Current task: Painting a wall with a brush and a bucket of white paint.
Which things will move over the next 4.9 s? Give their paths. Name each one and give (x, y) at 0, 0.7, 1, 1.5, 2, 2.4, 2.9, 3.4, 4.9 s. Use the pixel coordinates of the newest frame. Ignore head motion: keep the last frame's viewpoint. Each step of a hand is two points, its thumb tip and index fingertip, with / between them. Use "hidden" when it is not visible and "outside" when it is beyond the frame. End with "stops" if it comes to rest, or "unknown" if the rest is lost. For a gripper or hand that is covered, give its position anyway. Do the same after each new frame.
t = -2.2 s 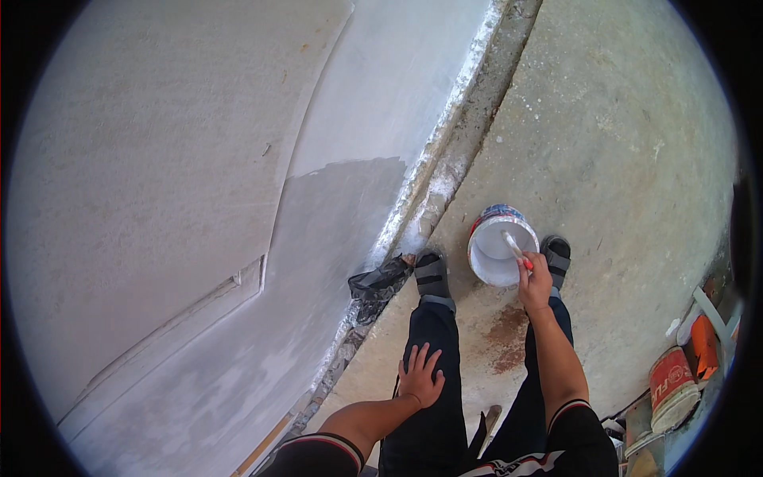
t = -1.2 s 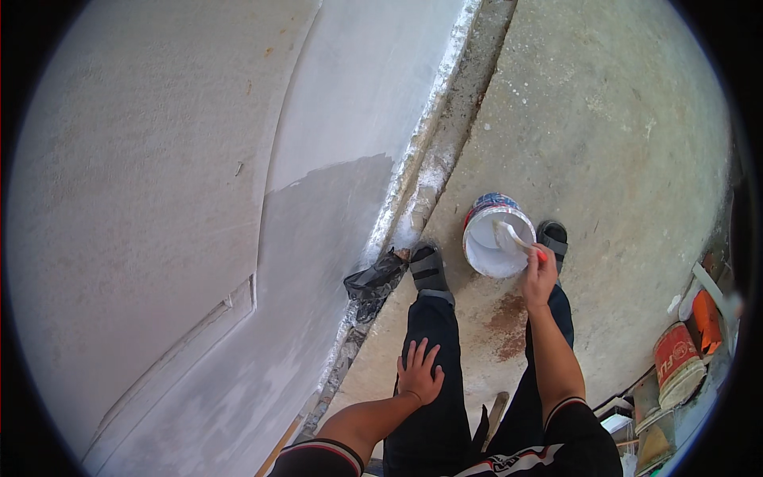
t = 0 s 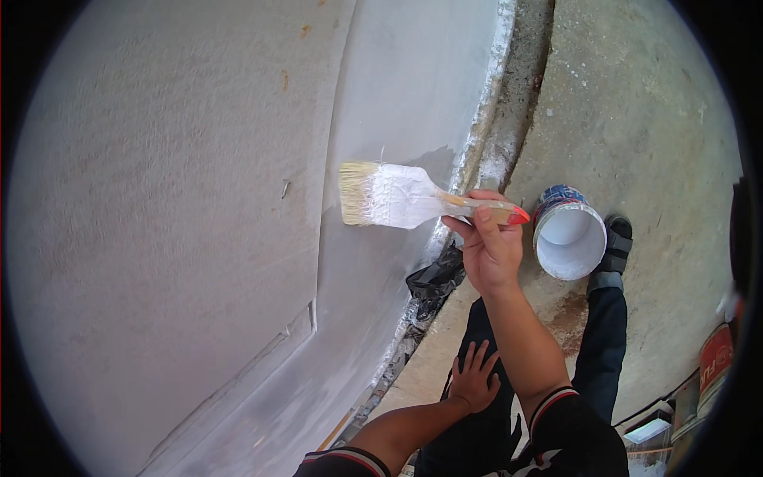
wide paintbrush with red-tipped wooden handle: (429, 202) (426, 241) (440, 197) (428, 214) (418, 194) (425, 172) (453, 148) (439, 132) (447, 103)
right hand: (486, 208)/(472, 192) (455, 274)/(460, 255) (484, 209)/(475, 199) (487, 223)/(476, 211) (480, 204)/(471, 190) (493, 178)/(482, 165) (512, 162)/(501, 150) (515, 140)/(499, 130) (509, 112)/(496, 104)

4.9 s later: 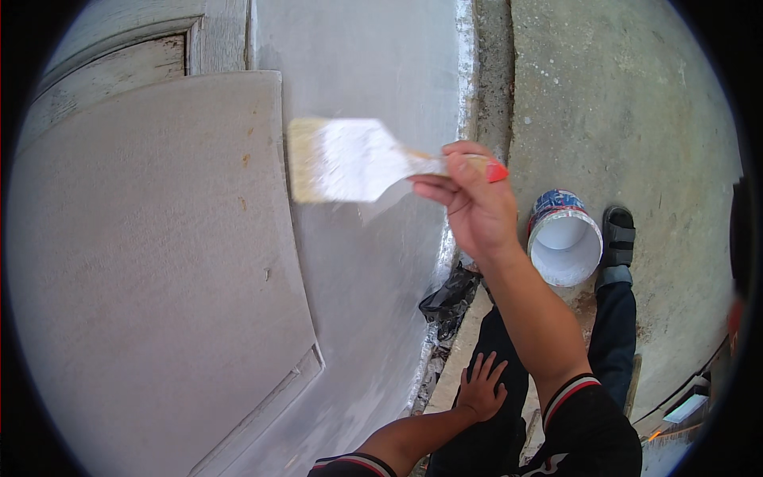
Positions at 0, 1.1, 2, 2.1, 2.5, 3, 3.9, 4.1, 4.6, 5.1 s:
wide paintbrush with red-tipped wooden handle: (396, 163) (457, 190) (439, 189) (431, 206) (542, 238) (577, 247) (561, 246) (557, 245) (539, 253) (543, 256)
blue, red and white paint bucket: (564, 241) (564, 241) (564, 241) (564, 241) (564, 241) (559, 240) (568, 250) (558, 254) (542, 260) (547, 256)
left hand: (502, 386)/(505, 360) (508, 392)/(509, 367) (497, 398)/(497, 370) (502, 397)/(500, 369) (542, 374)/(532, 349) (530, 276)/(522, 257) (536, 288)/(518, 254) (527, 293)/(509, 258) (518, 300)/(496, 266) (523, 298)/(501, 266)
right hand: (455, 158)/(444, 150) (474, 194)/(472, 189) (451, 199)/(449, 193) (445, 216)/(444, 209) (558, 238)/(553, 233) (582, 263)/(580, 255) (563, 270)/(558, 255) (560, 272)/(554, 256) (546, 279)/(540, 263) (550, 280)/(547, 267)

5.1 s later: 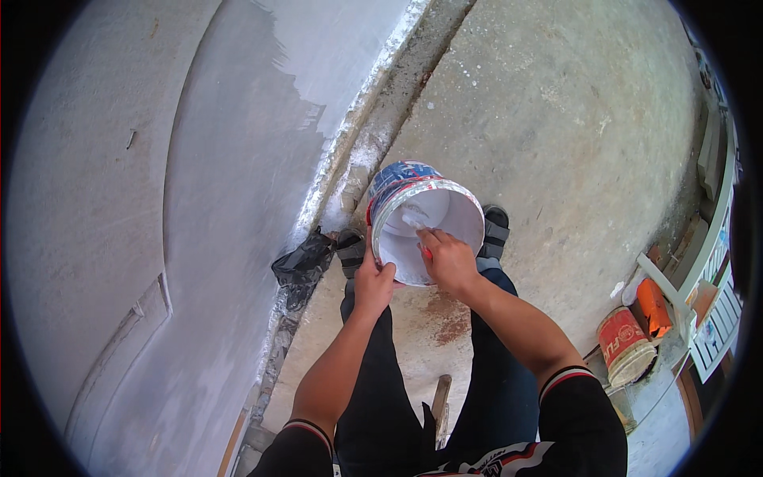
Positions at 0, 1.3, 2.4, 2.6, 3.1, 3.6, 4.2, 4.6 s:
wide paintbrush with red-tipped wooden handle: (418, 225) (431, 230) (436, 223) (430, 228) (376, 141) (346, 140) (360, 144) (344, 153)
left hand: (390, 266)/(370, 230) (397, 255)/(389, 230) (396, 246)/(387, 231) (383, 264)/(365, 246) (315, 356)/(302, 342) (311, 352)/(305, 339) (314, 354)/(309, 340) (313, 359)/(309, 344)
right hand: (423, 251)/(421, 237) (441, 253)/(439, 239) (447, 238)/(449, 229) (459, 234)/(461, 225) (402, 147)/(395, 143) (366, 150)/(363, 154) (370, 152)/(372, 158) (359, 162)/(362, 170)

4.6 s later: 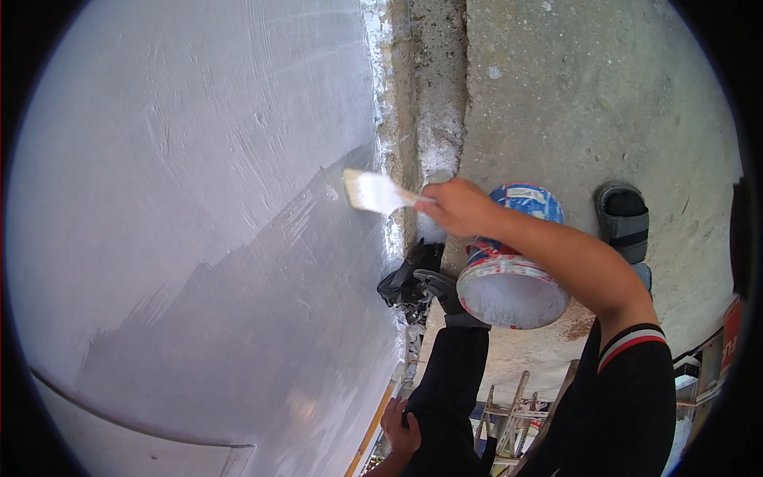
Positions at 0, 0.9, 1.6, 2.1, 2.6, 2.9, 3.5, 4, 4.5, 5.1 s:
wide paintbrush with red-tipped wooden handle: (393, 196) (390, 225) (388, 186) (403, 168) (384, 191) (412, 186) (394, 186) (357, 170) (399, 152) (332, 192)
right hand: (418, 204)/(430, 207) (415, 235)/(428, 236) (402, 209)/(419, 214) (429, 184)/(437, 180) (416, 198)/(425, 193) (440, 197)/(448, 193) (421, 199)/(435, 200) (395, 184)/(409, 184) (418, 165)/(433, 167) (372, 204)/(388, 202)

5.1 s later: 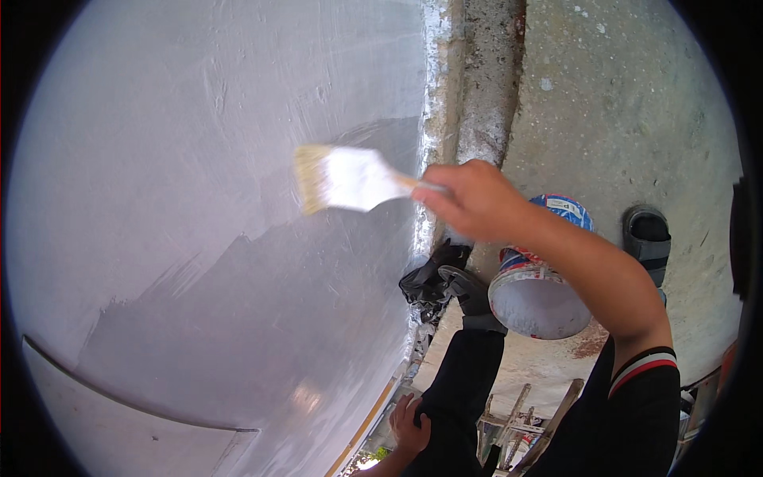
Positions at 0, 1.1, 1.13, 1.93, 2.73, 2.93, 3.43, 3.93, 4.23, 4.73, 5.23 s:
wide paintbrush with red-tipped wooden handle: (379, 181) (433, 211) (435, 209) (424, 209) (235, 300) (257, 300) (382, 157) (383, 171) (443, 113) (395, 139) (456, 111)
left hand: (424, 416)/(420, 400) (425, 415)/(421, 400) (426, 415)/(421, 399) (419, 410)/(415, 396) (430, 409)/(427, 394) (439, 417)/(431, 400) (471, 420)/(468, 403) (467, 418)/(461, 401) (464, 422)/(458, 404) (462, 421)/(457, 402) (458, 423)/(453, 404)
right hand: (420, 198)/(434, 198) (444, 241)/(448, 240) (444, 238)/(447, 237) (451, 241)/(467, 238) (285, 336)/(346, 316) (308, 338)/(360, 315) (408, 176)/(444, 184) (415, 192)/(438, 191) (456, 128)/(473, 134) (435, 155)/(453, 158) (467, 127)/(482, 133)

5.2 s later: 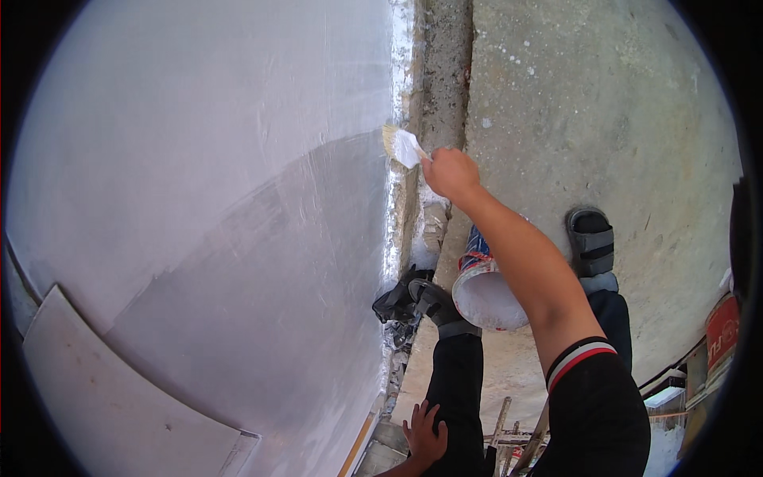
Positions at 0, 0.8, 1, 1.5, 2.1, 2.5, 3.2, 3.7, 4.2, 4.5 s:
wide paintbrush with red-tipped wooden handle: (414, 150) (418, 167) (397, 177) (322, 260) (276, 269) (432, 194) (541, 335) (529, 382) hidden hidden
blue, red and white paint bucket: (488, 284) (488, 284) (488, 284) (488, 284) (488, 284) (488, 284) (503, 275) (497, 393) hidden hidden
left hand: (445, 424)/(437, 407) (443, 424)/(436, 407) (441, 424)/(434, 406) (432, 413)/(427, 396) (431, 408)/(426, 390) (449, 409)/(442, 390) (468, 288)/(466, 265) (455, 387)/(453, 354) outside unknown
right hand: (423, 162)/(436, 166) (428, 184)/(439, 189) (415, 187)/(428, 192) (357, 285)/(381, 282) (315, 299)/(352, 299) (466, 218)/(486, 225) (552, 358)/(561, 353) (560, 419)/(565, 398) unknown

